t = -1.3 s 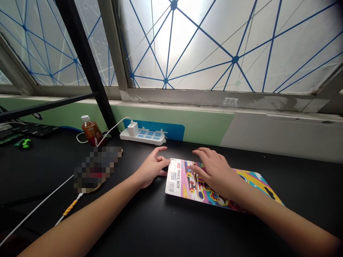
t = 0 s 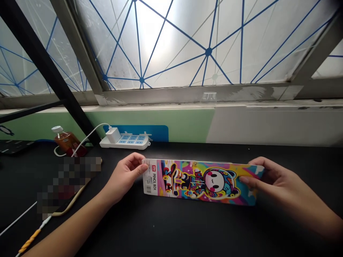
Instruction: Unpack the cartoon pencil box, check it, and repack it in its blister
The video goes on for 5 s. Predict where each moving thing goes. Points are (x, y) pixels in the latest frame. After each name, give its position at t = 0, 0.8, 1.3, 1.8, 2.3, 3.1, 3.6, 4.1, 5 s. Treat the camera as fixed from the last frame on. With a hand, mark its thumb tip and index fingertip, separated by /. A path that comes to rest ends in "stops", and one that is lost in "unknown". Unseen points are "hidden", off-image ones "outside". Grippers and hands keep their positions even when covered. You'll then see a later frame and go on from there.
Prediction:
colorful cartoon backing card: (199, 181) (206, 201) (195, 209) (193, 159) (197, 162) (192, 180) (191, 179) (214, 178) (240, 178)
green cartoon pencil box: hidden (195, 183) (189, 185) (188, 181) (195, 174) hidden hidden (155, 182) (175, 176)
clear plastic blister tray: hidden (199, 185) (193, 188) (192, 181) (196, 175) hidden hidden (151, 181) (176, 179)
left hand: (150, 162)/(146, 162) (150, 182)/(157, 163) (153, 201)/(162, 172) (152, 172)/(149, 150) (154, 178)/(149, 163) (150, 200)/(165, 170) (155, 204)/(160, 160) (158, 206)/(163, 167) (170, 198)/(162, 168)
right hand: (240, 182)/(245, 173) (244, 199)/(257, 203) (231, 206)/(221, 174) (230, 196)/(226, 166) (232, 183)/(233, 161) (236, 196)/(223, 181) (213, 196)/(196, 179) (237, 196)/(227, 178) (208, 202)/(208, 178)

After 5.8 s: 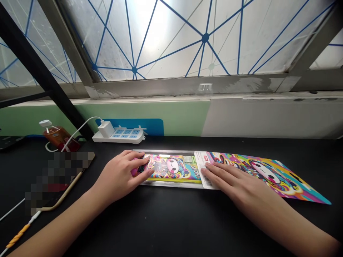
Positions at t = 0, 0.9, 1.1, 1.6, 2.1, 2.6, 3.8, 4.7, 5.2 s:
colorful cartoon backing card: (255, 176) (264, 178) (235, 220) (195, 214) (195, 215) (193, 212) (190, 186) stops
green cartoon pencil box: (167, 169) (167, 169) (167, 169) (167, 169) (167, 169) (176, 164) (169, 163) (182, 218) (193, 224)
clear plastic blister tray: (171, 170) (172, 167) (181, 168) (187, 168) (185, 169) (185, 166) (179, 163) stops
left hand: (153, 170)/(150, 161) (143, 161)/(146, 161) (143, 161)/(147, 151) (145, 167)/(153, 160) (144, 168)/(152, 165) (142, 163)/(151, 162) (142, 168)/(147, 155) (143, 237)/(142, 186) (142, 238)/(142, 187)
right hand: (225, 181)/(203, 171) (238, 183)/(205, 167) (188, 248)/(156, 242) (136, 246)/(136, 211) (143, 245)/(136, 212) (148, 240)/(138, 206) (199, 165)/(200, 161) (230, 235)/(212, 208) (248, 197)/(228, 192)

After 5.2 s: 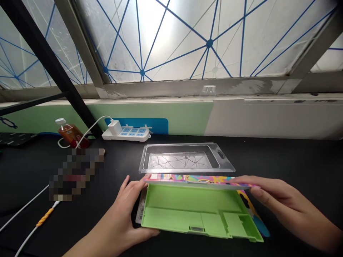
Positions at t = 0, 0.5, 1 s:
green cartoon pencil box: (197, 208) (197, 203) (200, 219)
left hand: (151, 223)/(151, 179) (154, 218)/(152, 184) (156, 242)/(153, 178)
right hand: (247, 187)/(229, 184) (251, 242)/(225, 195) (232, 194)/(220, 185)

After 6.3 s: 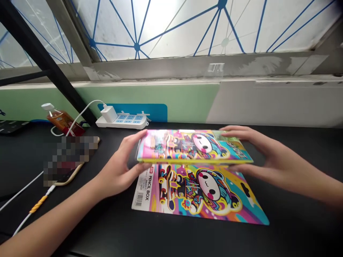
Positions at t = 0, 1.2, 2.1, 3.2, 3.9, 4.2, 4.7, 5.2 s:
colorful cartoon backing card: (194, 191) (189, 189) (230, 197) (244, 165) (229, 169) (231, 168) (220, 169) (194, 169)
green cartoon pencil box: (193, 148) (183, 144) (164, 150) (164, 150) (164, 150) (164, 150) (164, 150) hidden
clear plastic blister tray: (186, 147) (186, 147) (164, 151) (161, 159) (165, 163) (169, 164) (154, 166) hidden
left hand: (148, 162)/(147, 132) (164, 151)/(165, 134) (157, 152)/(159, 143) (162, 158)/(161, 153) (176, 170)/(176, 161) (140, 128)/(145, 129) (126, 125)/(146, 126) (142, 129)/(151, 130)
right hand: (231, 168)/(222, 138) (186, 199)/(181, 173) (213, 161)/(220, 167) (227, 144)/(232, 150) (213, 144)/(220, 153) (218, 145)/(224, 153) (203, 145)/(204, 144) (173, 146)/(177, 143)

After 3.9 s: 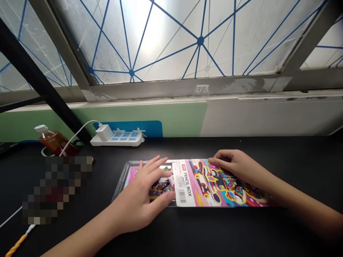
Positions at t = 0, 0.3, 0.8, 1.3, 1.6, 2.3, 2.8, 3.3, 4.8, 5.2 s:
colorful cartoon backing card: (225, 186) (227, 183) (216, 185) (191, 188) (194, 187) (195, 189) (195, 189) (190, 175) (184, 195) (187, 191)
green cartoon pencil box: (161, 183) (161, 183) (161, 183) hidden hidden hidden hidden hidden (181, 174) (184, 171)
clear plastic blister tray: (161, 184) (165, 185) (150, 187) hidden hidden hidden hidden hidden (185, 176) (188, 172)
left hand: (172, 192)/(172, 180) (134, 148)/(139, 148) (120, 145)/(141, 144) (136, 148)/(146, 147) (146, 163)/(146, 160) (146, 161)/(147, 162) (147, 162)/(148, 162) (145, 155)/(141, 162) (148, 196)/(159, 164) (158, 189)/(161, 158)
right hand: (207, 160)/(215, 168) (212, 160)/(219, 167) (197, 161)/(199, 158) (168, 164)/(173, 159) (208, 158)/(207, 156) (217, 167)/(217, 172) (217, 170)/(219, 171) unknown

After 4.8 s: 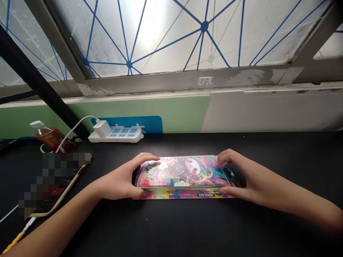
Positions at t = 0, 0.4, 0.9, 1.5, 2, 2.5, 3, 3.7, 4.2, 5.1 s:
colorful cartoon backing card: (185, 194) (188, 189) (186, 191) (184, 192) (185, 193) (184, 192) (184, 193) (185, 192) (183, 188) (188, 148)
left hand: (147, 195)/(159, 162) (157, 187)/(161, 155) (156, 184)/(162, 160) (158, 184)/(164, 161) (157, 184)/(163, 161) (155, 186)/(163, 160) (154, 187)/(163, 161) (150, 191)/(154, 153) (150, 166)/(145, 140) (157, 179)/(148, 144)

